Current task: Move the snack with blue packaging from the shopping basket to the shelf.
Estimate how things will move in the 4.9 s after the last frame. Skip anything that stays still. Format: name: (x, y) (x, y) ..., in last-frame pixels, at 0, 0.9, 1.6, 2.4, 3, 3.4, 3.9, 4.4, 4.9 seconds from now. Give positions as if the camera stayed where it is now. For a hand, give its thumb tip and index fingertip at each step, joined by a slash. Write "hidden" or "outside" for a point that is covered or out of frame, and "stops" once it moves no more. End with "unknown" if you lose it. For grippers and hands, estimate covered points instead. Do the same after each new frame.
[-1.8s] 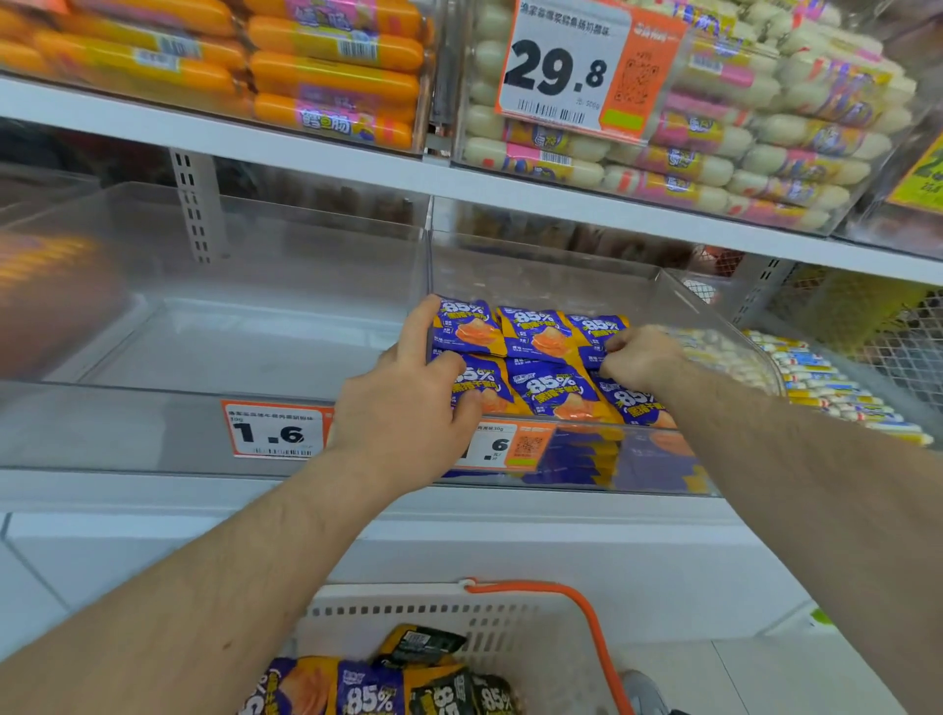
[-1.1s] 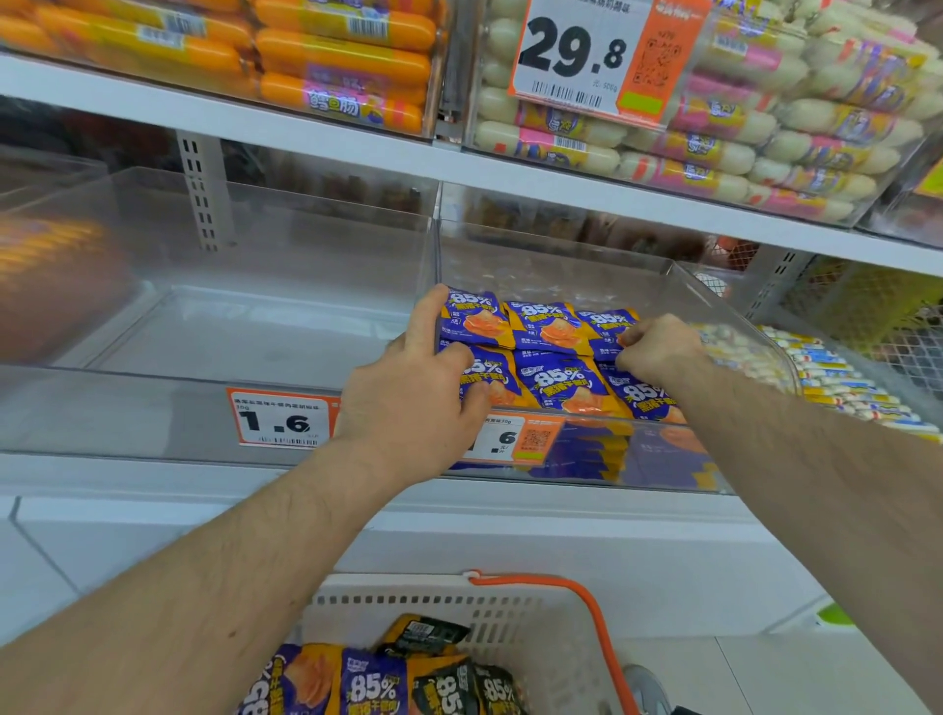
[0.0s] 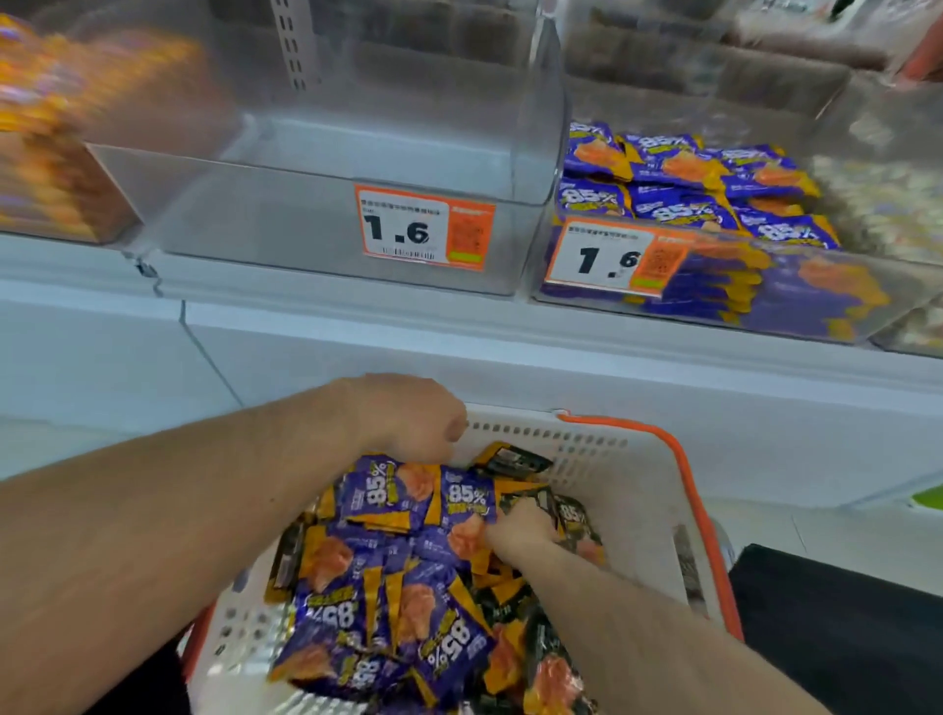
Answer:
blue snack packet: (467, 516) (505, 464) (751, 69) (592, 198) (602, 202) stops
blue snack packet: (390, 492) (390, 492) (390, 492) (390, 492) (397, 491) (397, 493) (461, 436) (571, 358) (737, 168)
left hand: (445, 441)/(433, 441) (495, 397)/(503, 368) (531, 182)/(525, 108) (510, 274)/(537, 205) (379, 437)/(373, 430) (357, 450)/(362, 442) (425, 426)/(425, 377) (541, 310)/(552, 290) (558, 268)/(594, 177)
right hand: (480, 516)/(502, 529) (533, 473)/(528, 455) (758, 106)/(793, 79) (625, 198)/(635, 210) (439, 491)/(451, 495) (420, 494)/(423, 496) (492, 449)/(484, 427) (631, 340)/(659, 302) (762, 168)/(774, 149)

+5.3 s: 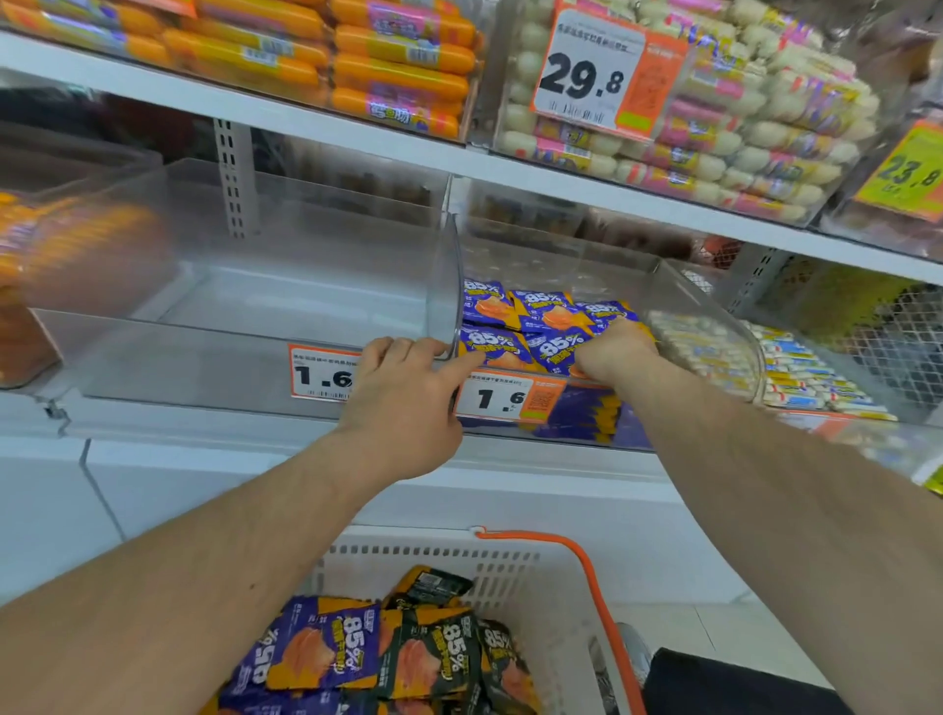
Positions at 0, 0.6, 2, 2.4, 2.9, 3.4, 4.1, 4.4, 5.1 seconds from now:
blue snack packet: (324, 644) (324, 644) (404, 552) (495, 452) (515, 416) (680, 259) (635, 358) (636, 361) (639, 369)
left hand: (454, 411)/(483, 343) (439, 416)/(460, 385) (373, 543)/(363, 485) (450, 464)/(455, 462) (487, 377)/(514, 390) (472, 436)/(482, 359) (470, 429)/(501, 347) (459, 464)/(490, 412) (307, 597)/(302, 594)
right hand: (588, 351)/(597, 354) (591, 334)/(603, 318) (403, 555)/(391, 537) (571, 447)/(500, 422) (490, 452)/(511, 415) (674, 262)/(676, 256) (614, 365)/(643, 388) (587, 383)/(606, 343) outside

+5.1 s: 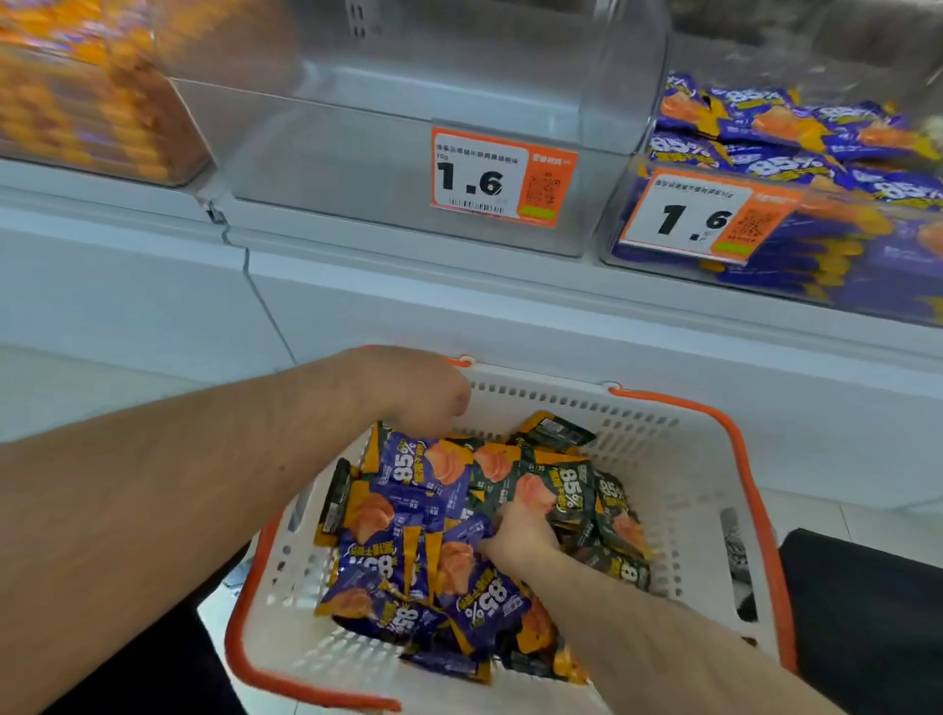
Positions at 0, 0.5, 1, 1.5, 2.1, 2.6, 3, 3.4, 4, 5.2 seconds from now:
blue snack packet: (474, 587) (546, 453) (752, 17) outside (680, 84) (692, 92) stops
blue snack packet: hidden (457, 572) (457, 572) (457, 572) (457, 572) (457, 572) (457, 572) (451, 572) (502, 510) outside
left hand: (445, 416)/(438, 414) (549, 395)/(527, 360) (691, 119)/(695, 98) (697, 81)/(684, 17) (649, 116)/(640, 72) (636, 169)/(636, 162) (467, 397)/(463, 389) (449, 419)/(443, 409) (471, 392)/(481, 371) (766, 45)/(749, 57)
right hand: (480, 541)/(493, 538) (538, 397)/(524, 399) (882, 39)/outside (840, 65)/outside (671, 101)/(698, 88) (747, 22)/(738, 2) (513, 439)/(507, 444) (455, 582)/(480, 514) (532, 469)/(513, 469) (820, 125)/(839, 32)

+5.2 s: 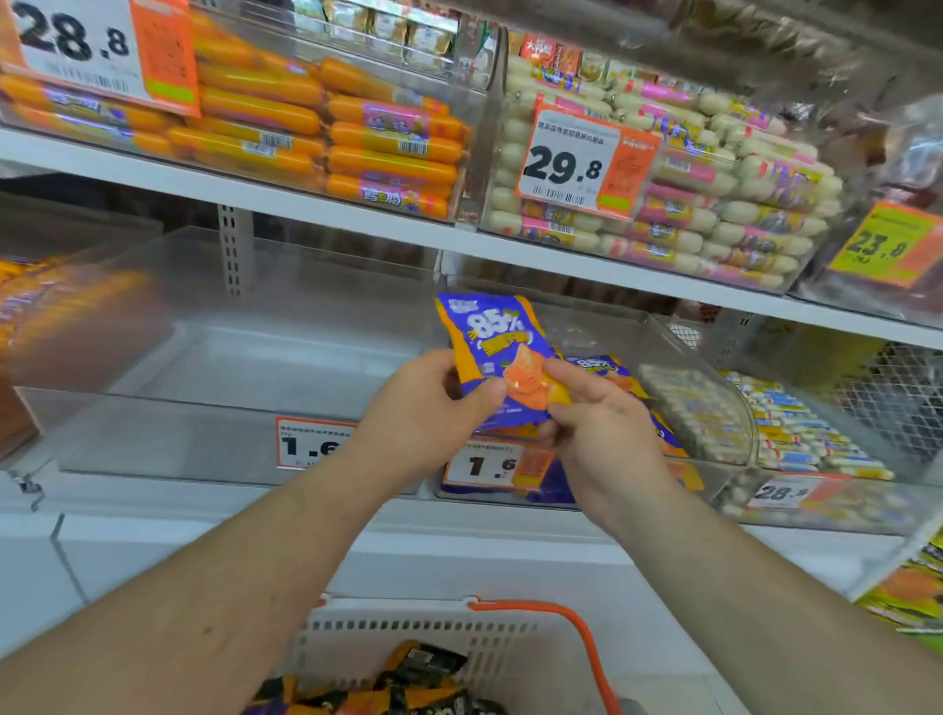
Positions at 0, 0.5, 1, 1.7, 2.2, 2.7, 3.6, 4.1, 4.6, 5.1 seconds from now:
blue snack packet: (501, 358) (547, 361) stops
blue snack packet: outside outside outside outside outside (291, 712) (563, 383) (612, 367) (607, 370) (602, 370)
left hand: (499, 378)/(491, 383) (460, 387)/(453, 340) (453, 392)/(444, 356) (285, 662)/(267, 660) (258, 678)/(257, 666) (292, 647)/(309, 593) (502, 406)/(483, 340) (504, 421)/(481, 381) (499, 426)/(475, 400) (503, 425)/(481, 397)
right hand: (549, 411)/(542, 364) (584, 373)/(573, 355) (575, 368)/(574, 361) (352, 698)/(343, 695) outside/(309, 687) (337, 690)/(326, 691) (601, 422)/(596, 388) (629, 350)/(640, 356) (630, 386)/(634, 391) (618, 385)/(629, 383)

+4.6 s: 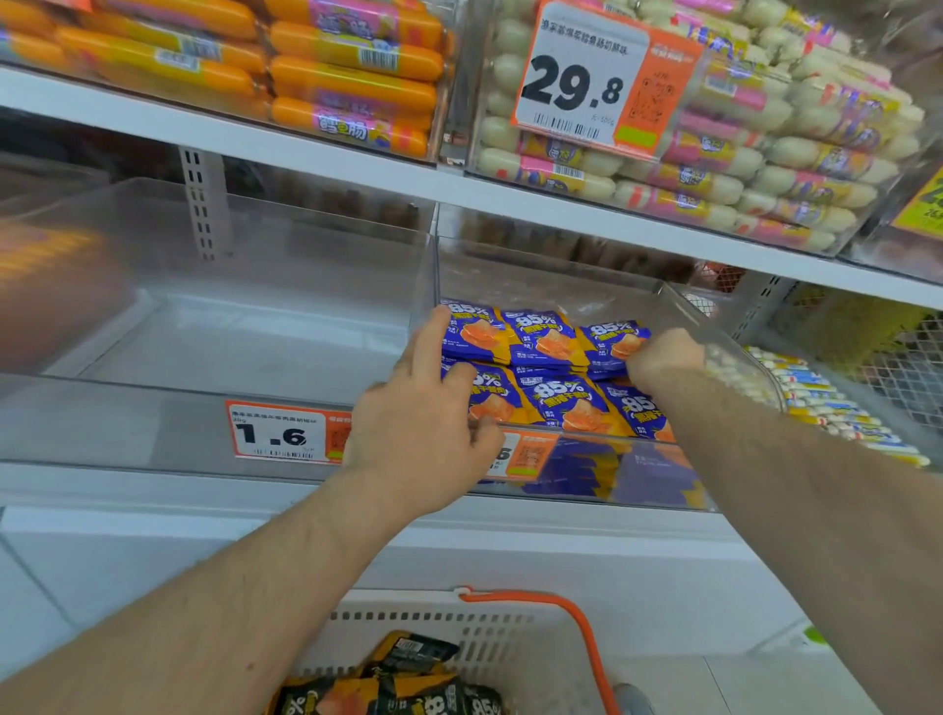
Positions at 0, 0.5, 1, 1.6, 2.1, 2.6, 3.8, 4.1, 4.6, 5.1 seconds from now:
blue snack packet: hidden hidden hidden outside outside outside (502, 348) (471, 383) (481, 387) (481, 387)
left hand: (491, 411)/(465, 380) (496, 410)/(472, 377) (497, 410)/(475, 381) (313, 650)/(328, 623) (231, 705)/(230, 705) (272, 695)/(281, 623) (391, 413)/(397, 350) (405, 435)/(422, 373) (329, 549)/(350, 533) (201, 671)/(218, 628)
right hand: (642, 363)/(645, 368) (628, 362)/(640, 359) (631, 366)/(626, 362) (375, 606)/(370, 615) outside (406, 667)/(392, 650) (539, 358)/(530, 339) (490, 399)/(487, 398) (377, 538)/(374, 533) outside

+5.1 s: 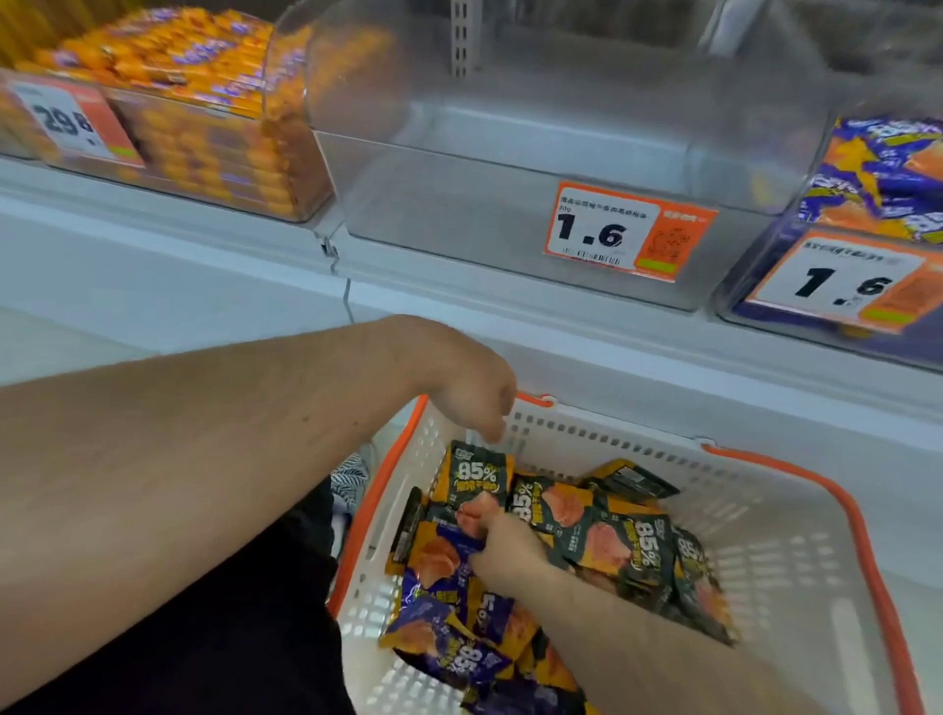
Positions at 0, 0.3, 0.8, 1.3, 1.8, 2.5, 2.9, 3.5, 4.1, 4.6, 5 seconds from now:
blue snack packet: (445, 560) (481, 519) (697, 429) outside outside (931, 238) outside outside outside hidden hidden
blue snack packet: (501, 619) (501, 619) (501, 619) (501, 619) (501, 619) (501, 619) (501, 619) (487, 604) (635, 479) outside outside
left hand: (505, 430)/(502, 406) (534, 425)/(524, 399) (717, 387)/(680, 375) outside (809, 270)/(843, 165) (772, 307)/(802, 206) (626, 390)/(638, 362) (534, 455)/(526, 431) (641, 424)/(620, 384) (848, 267)/(875, 257) outside
right hand: (477, 561)/(462, 518) (509, 497)/(507, 490) (731, 359)/(740, 353) outside outside outside (712, 368)/(689, 357) (504, 592)/(503, 580) (649, 401)/(626, 400) outside outside

